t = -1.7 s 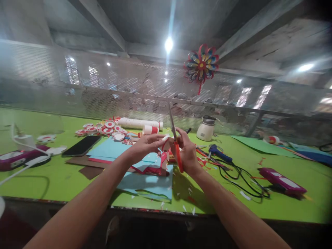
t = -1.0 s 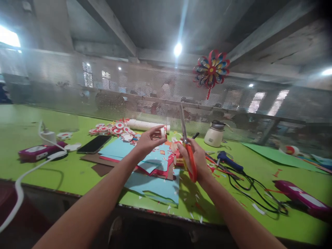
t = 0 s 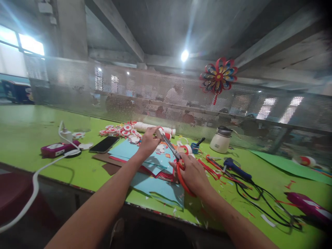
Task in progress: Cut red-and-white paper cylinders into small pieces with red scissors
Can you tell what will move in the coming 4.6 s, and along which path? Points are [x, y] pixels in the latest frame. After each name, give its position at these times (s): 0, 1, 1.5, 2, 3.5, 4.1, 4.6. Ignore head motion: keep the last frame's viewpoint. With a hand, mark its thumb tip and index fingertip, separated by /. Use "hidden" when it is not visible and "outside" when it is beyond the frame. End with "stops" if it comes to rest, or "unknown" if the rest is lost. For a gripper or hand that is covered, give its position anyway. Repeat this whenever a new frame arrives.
left hand: [160, 139]/[161, 127] [165, 139]/[162, 127] stops
right hand: [173, 163]/[179, 155] [183, 166]/[180, 153] [183, 166]/[180, 153] [183, 166]/[180, 152] [185, 165]/[181, 156] stops

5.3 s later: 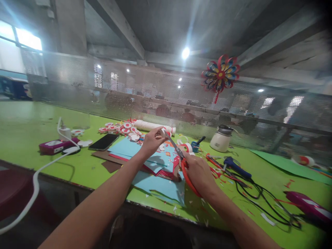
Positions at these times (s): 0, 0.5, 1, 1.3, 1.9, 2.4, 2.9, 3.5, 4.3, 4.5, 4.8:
red-handled scissors: [182, 157] [182, 157] [182, 157] [182, 157] [189, 158] stops
left hand: [168, 138]/[164, 127] [167, 139]/[164, 127] [167, 139]/[165, 128] [168, 139]/[165, 128] [161, 132]/[164, 126] stops
right hand: [186, 163]/[181, 153] [185, 163]/[181, 154] [184, 164]/[180, 155] [186, 163]/[181, 153] [189, 167]/[180, 165] [187, 167]/[196, 184] [184, 164]/[189, 180] [183, 163]/[194, 184] [178, 163]/[177, 164] [179, 164]/[176, 165] [181, 163]/[176, 161]

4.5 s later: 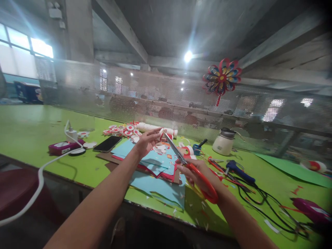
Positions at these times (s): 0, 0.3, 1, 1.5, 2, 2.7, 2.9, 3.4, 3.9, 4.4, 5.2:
red-handled scissors: [186, 163] [187, 162] [178, 169] [187, 179] stops
red-and-white paper ring: [163, 135] [164, 135] [165, 135] [181, 151] [182, 156] [183, 157] [183, 157] [184, 151] [187, 152] [188, 154] [185, 154]
white paper disc: hidden hidden hidden hidden hidden hidden hidden [178, 148] [181, 152] [181, 155] [176, 162]
left hand: [160, 135]/[163, 128] [159, 135]/[162, 126] [161, 132]/[165, 132] [179, 156]/[181, 146] [180, 162]/[183, 151] [181, 163]/[184, 151] [179, 158]/[185, 151] [174, 149]/[177, 138] [176, 154]/[181, 142] [178, 158]/[183, 146] [177, 156]/[181, 156]
right hand: [179, 166]/[176, 167] [181, 165]/[176, 163] [182, 173]/[180, 164] [181, 159]/[180, 157] [182, 159]/[181, 162] [182, 160]/[182, 163] [182, 161]/[181, 163] [187, 153]/[185, 153] [186, 154]/[181, 161] [187, 154]/[186, 160] [182, 160]/[184, 167]

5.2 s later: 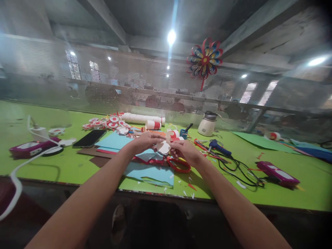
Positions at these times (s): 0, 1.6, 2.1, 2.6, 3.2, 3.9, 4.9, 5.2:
white paper disc: [164, 147] [141, 146] [141, 146] [141, 146] [141, 146] [141, 146] [141, 146] hidden
right hand: [169, 145]/[171, 151] [171, 145]/[174, 154] [172, 141]/[172, 151] [175, 139]/[175, 148] [175, 140]/[175, 149] [173, 141]/[174, 150] [171, 144]/[174, 153] [171, 143]/[173, 152]

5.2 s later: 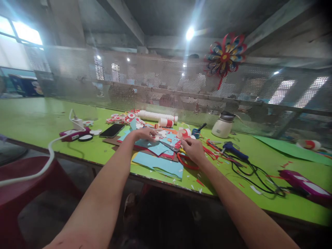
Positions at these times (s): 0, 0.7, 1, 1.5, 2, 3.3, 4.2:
red-and-white paper ring: [182, 136] [182, 136] [181, 136] [180, 136] [180, 137] [178, 140] [174, 139]
left hand: [155, 143]/[157, 139] [159, 140]/[162, 134] [162, 142]/[165, 133] [166, 141]/[166, 132] [168, 141]/[168, 135] [175, 143]/[180, 139] [174, 135]/[175, 137]
right hand: [182, 139]/[184, 148] [183, 140]/[185, 149] [182, 141]/[184, 150] [180, 143]/[180, 149] [179, 143]/[179, 148] [177, 144]/[181, 149] [177, 140]/[178, 148]

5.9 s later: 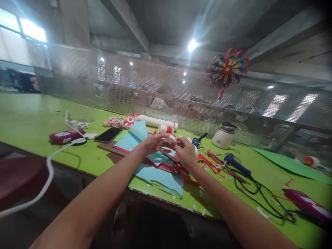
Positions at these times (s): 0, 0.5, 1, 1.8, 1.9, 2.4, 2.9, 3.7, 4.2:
red-and-white paper ring: [171, 141] [171, 141] [174, 145] [168, 146] [168, 145] [167, 150] [179, 139] [173, 138] [169, 139]
left hand: [170, 136]/[174, 140] [168, 135]/[167, 140] [150, 143]/[145, 144] [150, 140]/[147, 145] [149, 139]/[146, 144] [148, 137]/[147, 141] [166, 143]/[170, 141] [170, 140]/[174, 135] [170, 143]/[171, 137]
right hand: [173, 144]/[173, 142] [174, 147]/[175, 146] [175, 150]/[172, 152] [174, 152]/[170, 153] [173, 152]/[171, 152] [169, 153]/[170, 150] [179, 144]/[178, 140] [174, 145]/[173, 147] [176, 151]/[173, 143]

